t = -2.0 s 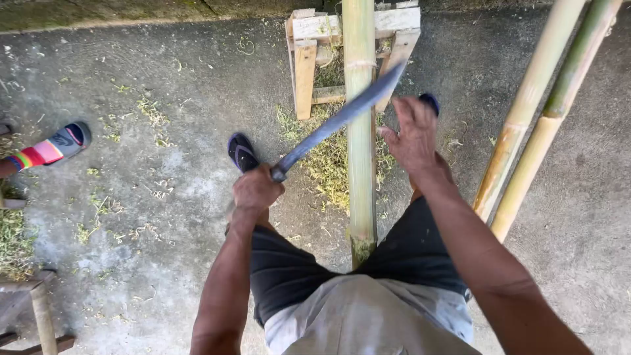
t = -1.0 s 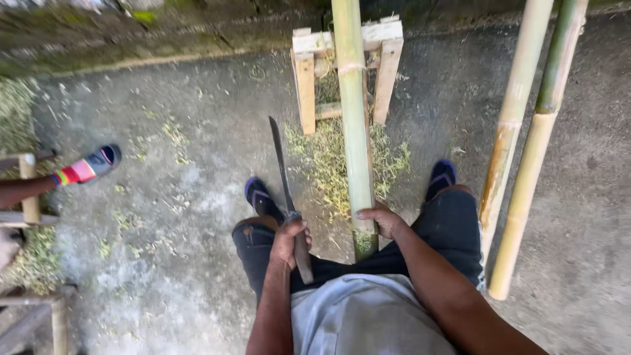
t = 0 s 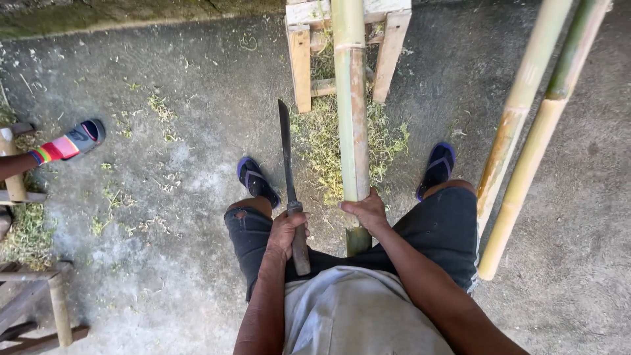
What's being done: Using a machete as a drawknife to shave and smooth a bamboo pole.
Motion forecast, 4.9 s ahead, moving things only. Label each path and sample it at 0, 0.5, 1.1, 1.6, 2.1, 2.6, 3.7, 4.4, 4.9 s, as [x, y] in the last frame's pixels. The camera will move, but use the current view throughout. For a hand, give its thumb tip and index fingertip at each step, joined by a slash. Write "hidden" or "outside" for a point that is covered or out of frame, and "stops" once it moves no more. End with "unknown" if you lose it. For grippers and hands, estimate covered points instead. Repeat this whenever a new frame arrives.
machete with wooden handle: [291, 190] [286, 198] [292, 191] [294, 185] [280, 166] [313, 122] [338, 68] [332, 14] [331, 16]
partly shaved green bamboo pole: [351, 81] [350, 75] [351, 78] [353, 69] [351, 57] [350, 77] stops
left hand: [306, 216]/[305, 214] [305, 221]/[302, 219] [308, 218]/[305, 219] [309, 212]/[308, 212] [300, 201]/[298, 204] [311, 168]/[299, 165] [304, 108]/[297, 105] [285, 40]/[288, 33] [284, 38]/[284, 32]
right hand: [342, 203]/[357, 190] [343, 215]/[349, 199] [345, 212]/[355, 194] [344, 203]/[355, 188] [344, 194]/[350, 182] [354, 164]/[374, 146] [385, 51]/[392, 7] [393, 10]/outside [391, 13]/outside

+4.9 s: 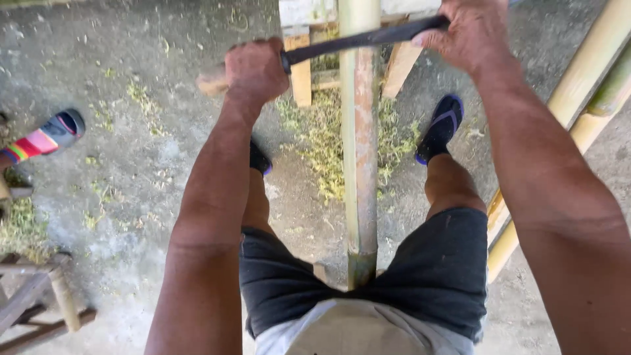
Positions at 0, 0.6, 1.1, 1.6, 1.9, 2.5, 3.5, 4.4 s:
machete with wooden handle: [337, 44] [343, 67] [349, 147] [349, 211] [349, 235] [342, 263] [332, 77] [336, 114]
left hand: [275, 70]/[275, 60] [273, 96]/[276, 82] [280, 167]/[282, 159] [287, 226]/[287, 217] [289, 250]/[289, 239] [313, 288]/[297, 270] [313, 93]/[286, 96] [310, 133]/[283, 137]
right hand: [420, 47]/[431, 26] [415, 70]/[426, 55] [405, 154]/[427, 136] [406, 218]/[429, 201] [404, 240]/[427, 224] [390, 266]/[408, 248] [387, 76]/[408, 68] [388, 111]/[409, 106]

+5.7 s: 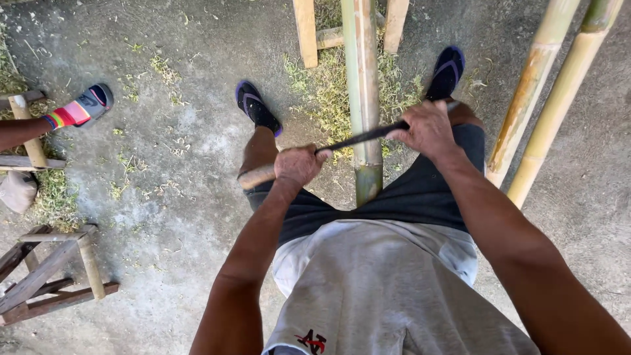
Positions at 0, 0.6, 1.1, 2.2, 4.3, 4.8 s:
machete with wooden handle: [348, 142] [339, 57] [330, 15] [347, 166] [337, 46] [341, 116]
left hand: [332, 154]/[313, 160] [324, 63]/[297, 81] [316, 27]/[288, 46] [333, 174]/[315, 180] [318, 58]/[295, 74] [325, 126]/[305, 138]
right hand: [388, 142]/[407, 129] [389, 56]/[410, 47] unknown

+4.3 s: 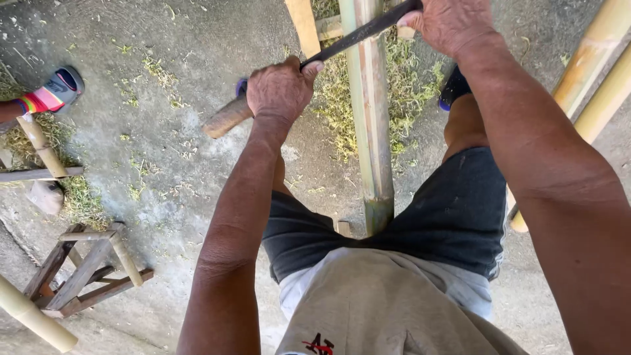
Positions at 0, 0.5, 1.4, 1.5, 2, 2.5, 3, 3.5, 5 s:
machete with wooden handle: [341, 46] [349, 124] [354, 178] [352, 158] [315, 7] [349, 114] [342, 80] [346, 75] [355, 181]
left hand: [319, 64]/[295, 81] [332, 139]/[310, 151] [339, 189]/[318, 192] [336, 166]/[314, 174] [304, 19]/[275, 31] [326, 128]/[303, 141] [315, 95]/[289, 111] [318, 93]/[294, 108] [329, 190]/[309, 193]

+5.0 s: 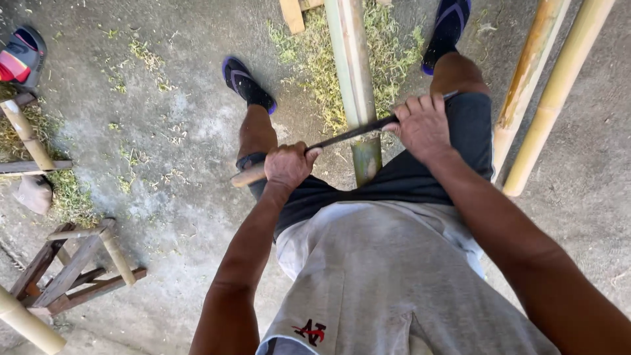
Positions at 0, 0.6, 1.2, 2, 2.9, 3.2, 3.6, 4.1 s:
machete with wooden handle: [345, 136] [343, 123] [341, 107] [346, 139] [350, 127] [346, 122] [345, 130] [344, 118]
left hand: [320, 146]/[302, 153] [322, 132]/[304, 137] [323, 122]/[304, 129] [332, 140]/[314, 143] [336, 138]/[318, 142] [330, 136]/[314, 139] stops
right hand: [386, 125]/[401, 110] [389, 106]/[403, 88] [387, 91]/[403, 73] [397, 128]/[404, 105] [403, 117]/[413, 98] [401, 116]/[416, 102] [402, 114]/[414, 97] [401, 108]/[413, 93]

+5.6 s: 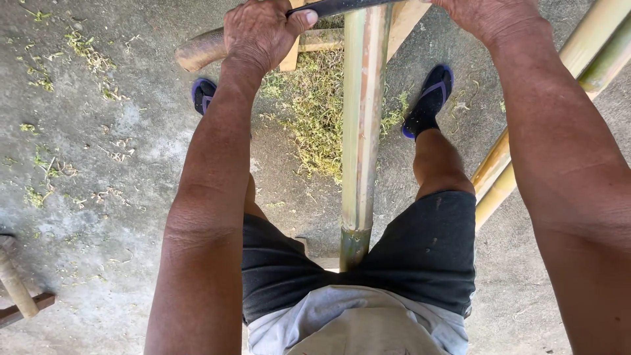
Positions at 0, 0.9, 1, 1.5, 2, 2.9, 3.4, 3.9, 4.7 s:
machete with wooden handle: [337, 5] [339, 37] [344, 60] [350, 159] [343, 225] [339, 228] [333, 54] [327, 49] [326, 36]
left hand: [317, 19]/[289, 24] [324, 56]/[294, 57] [322, 80]/[289, 83] [322, 177]/[290, 172] [320, 239]/[292, 230] [323, 241]/[299, 236] [305, 71]/[269, 83] [301, 65]/[264, 72] [304, 58]/[268, 64]

